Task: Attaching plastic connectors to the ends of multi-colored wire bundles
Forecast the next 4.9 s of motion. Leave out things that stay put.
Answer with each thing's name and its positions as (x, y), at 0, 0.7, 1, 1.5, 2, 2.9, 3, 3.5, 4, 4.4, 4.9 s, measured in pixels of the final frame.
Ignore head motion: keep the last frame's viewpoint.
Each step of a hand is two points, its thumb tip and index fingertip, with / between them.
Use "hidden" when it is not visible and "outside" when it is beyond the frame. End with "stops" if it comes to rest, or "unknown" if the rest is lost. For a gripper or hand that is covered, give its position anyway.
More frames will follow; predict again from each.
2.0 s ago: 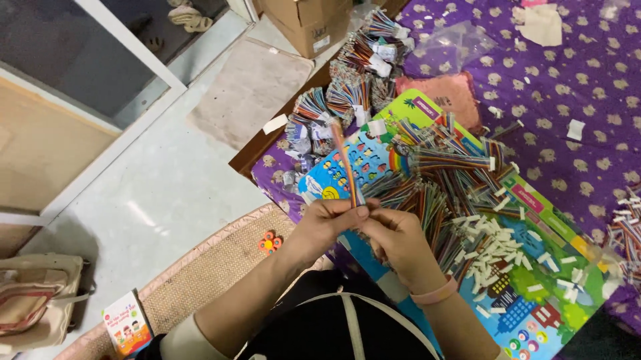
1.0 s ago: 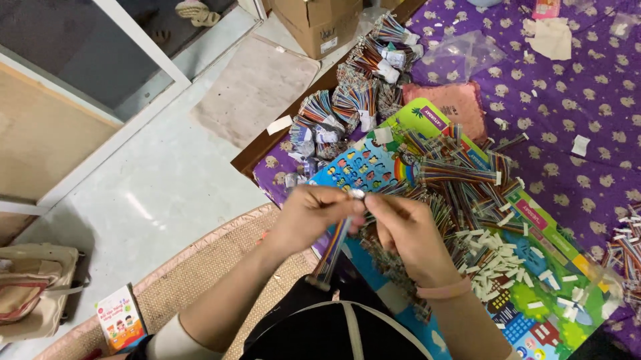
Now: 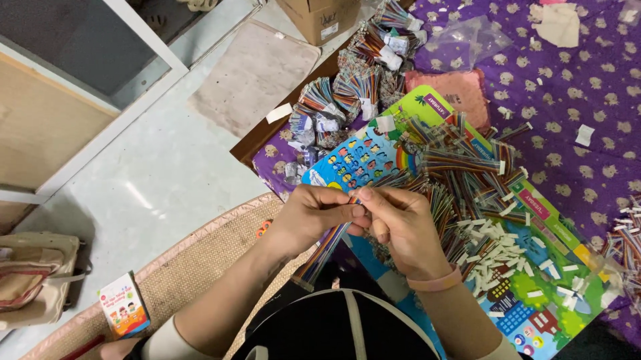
multi-colored wire bundle: (329, 243) (335, 218) (335, 230) (333, 233) (317, 233) (313, 229) (313, 228) (314, 228) (313, 227) (314, 231) (319, 226)
left hand: (366, 209)/(364, 215) (355, 204)/(360, 207) (359, 217)/(366, 219) (366, 226)/(370, 228) (361, 234)/(361, 237) (359, 234)/(357, 232) (358, 235)/(357, 233) (360, 236)/(357, 237) (361, 230)/(361, 230) (359, 229)/(357, 231) (358, 229)/(358, 245)
right hand: (359, 188)/(355, 200) (381, 207)/(370, 193) (379, 210)/(365, 189) (372, 219)/(366, 222) (380, 226)/(367, 216) (378, 222)/(365, 212) (379, 222)/(364, 212) (378, 223)/(365, 214) (376, 223)/(364, 215) (375, 224)/(366, 223) (372, 228)/(365, 225)

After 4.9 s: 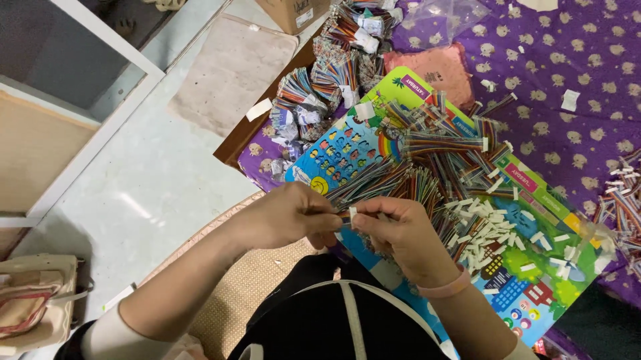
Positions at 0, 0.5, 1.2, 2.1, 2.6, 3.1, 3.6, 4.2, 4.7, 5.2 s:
multi-colored wire bundle: (301, 223) (306, 220) (364, 203) (478, 158) stops
white plastic connector: (353, 215) (356, 206) (410, 198) (513, 144) stops
multi-colored wire bundle: hidden hidden hidden (434, 196) (416, 176) (372, 200) (358, 231) (345, 225) (337, 225) (326, 220)
left hand: (340, 222)/(342, 238) (347, 215)/(345, 227) (347, 208)/(345, 217) (430, 226)/(425, 246) (412, 224)/(418, 226) (374, 152)/(385, 155) (400, 205)/(398, 210) (379, 199)/(380, 205) (368, 194)/(372, 200) (357, 186)/(361, 192)
right hand: (355, 219)/(349, 217) (358, 214)/(350, 205) (427, 199)/(422, 196) (430, 228)/(436, 257) (401, 231)/(394, 238) (385, 244)/(384, 257) (394, 174)/(380, 180) (386, 182)/(377, 181) (379, 176)/(366, 187) (388, 176)/(369, 173)

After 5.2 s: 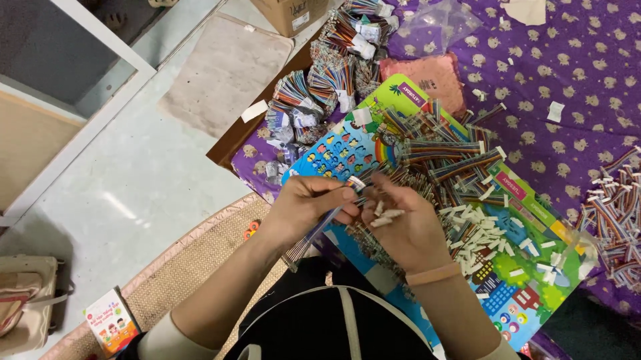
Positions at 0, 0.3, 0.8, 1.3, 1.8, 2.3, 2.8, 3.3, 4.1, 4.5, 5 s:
multi-colored wire bundle: (320, 226) (318, 237) (325, 240) (310, 240) (309, 237) (310, 241) (307, 244) (303, 247) (305, 248) (318, 236) (314, 234)
white plastic connector: hidden hidden (371, 222) (370, 227) (371, 226) (372, 234) (370, 234) (371, 233) (366, 237) (376, 228) (366, 226)
left hand: (352, 192)/(356, 198) (355, 218)/(359, 223) (361, 232)/(366, 235) (359, 241)/(360, 241) (359, 243)/(360, 243) (362, 242)/(363, 246) (360, 244)/(361, 244) (359, 245)/(362, 244) (360, 247)/(358, 253) (370, 239)/(357, 257) (362, 237)/(357, 256)
right hand: (382, 182)/(363, 179) (380, 203)/(366, 190) (372, 218)/(362, 202) (382, 225)/(369, 219) (381, 224)/(366, 217) (378, 233)/(366, 227) (379, 234)/(367, 229) (378, 234)/(365, 230) (369, 238)/(362, 236) (379, 232)/(376, 230) (370, 231)/(361, 227)

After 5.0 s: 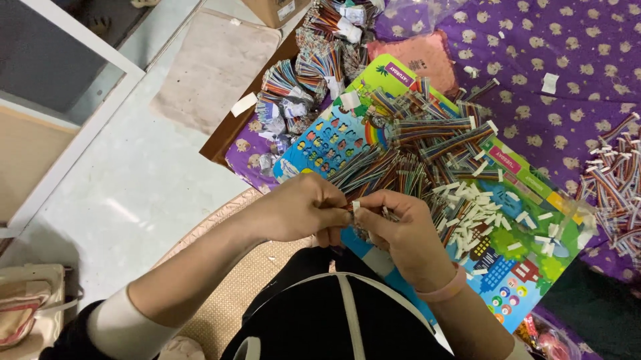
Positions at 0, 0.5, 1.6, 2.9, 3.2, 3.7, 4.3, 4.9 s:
multi-colored wire bundle: (303, 218) (301, 211) (302, 219) (318, 241) (315, 233) (346, 205) (454, 120) (454, 120)
white plastic connector: (356, 207) (356, 197) (358, 205) (362, 207) (368, 198) (390, 201) (495, 105) (495, 105)
left hand: (351, 217)/(346, 236) (345, 206)/(339, 214) (343, 221)/(342, 227) (353, 212)/(353, 219) (359, 226)/(353, 235) (347, 212)/(341, 219) (412, 174)/(414, 155) (395, 210)/(392, 220)
right hand: (360, 211)/(351, 208) (359, 201)/(351, 198) (363, 211)/(354, 207) (366, 206)/(361, 212) (372, 193)/(367, 204) (429, 195)/(419, 187) (395, 236)/(412, 239) (430, 210)/(418, 228)

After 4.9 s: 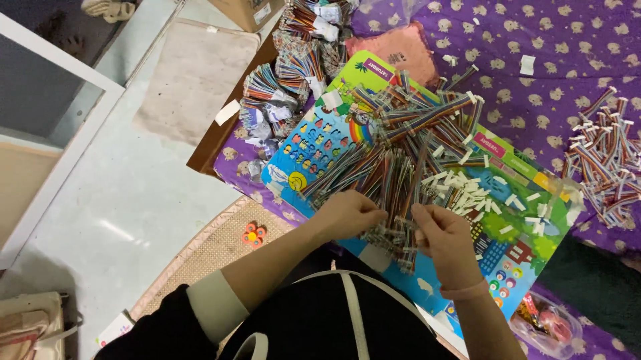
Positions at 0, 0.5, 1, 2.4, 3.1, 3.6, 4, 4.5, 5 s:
multi-colored wire bundle: (419, 182) (379, 159) (333, 173) (321, 227) (317, 233) (310, 221) (309, 231) (318, 231) (325, 218)
white plastic connector: hidden hidden hidden hidden hidden hidden (360, 191) (362, 199) (376, 198)
handful of white plastic connectors: hidden hidden hidden hidden hidden (367, 199) (385, 215) hidden hidden
left hand: (382, 211)/(381, 220) (384, 201)/(391, 202) (332, 145)/(342, 151) (348, 195)/(350, 198) (349, 202)/(352, 207) (338, 196)/(345, 201) (337, 208)/(345, 210) (351, 210)/(356, 215) (366, 209)/(370, 212)
right hand: (417, 207)/(407, 226) (384, 209)/(376, 218) (349, 222)/(353, 235) (359, 173)/(349, 181) (338, 178)/(331, 184) (365, 191)/(354, 172) (369, 190)/(355, 185) (362, 199)/(350, 201) (381, 194)/(367, 193)

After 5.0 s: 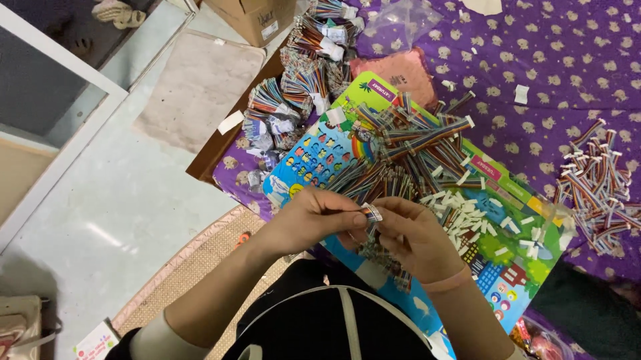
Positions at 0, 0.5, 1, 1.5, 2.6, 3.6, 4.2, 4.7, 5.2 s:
multi-colored wire bundle: (325, 230) (314, 235) (310, 234) (308, 234) (312, 234) (327, 217) (318, 208) (319, 205) (407, 173)
white plastic connector: (376, 213) (375, 216) (372, 220) (371, 224) (367, 226) (372, 212) (375, 206) (374, 205) (442, 167)
left hand: (367, 223)/(370, 226) (362, 235)/(366, 240) (358, 230)/(361, 236) (359, 230)/(362, 236) (357, 233)/(353, 250) (360, 222)/(361, 225) (352, 202)/(348, 211) (358, 207)/(354, 209) (358, 191)/(362, 154)
right hand: (381, 209)/(367, 208) (380, 216)/(366, 214) (380, 221)/(370, 214) (377, 224)/(365, 218) (372, 225)/(362, 224) (380, 212)/(370, 210) (384, 204)/(371, 203) (383, 203)/(371, 203) (479, 174)/(473, 181)

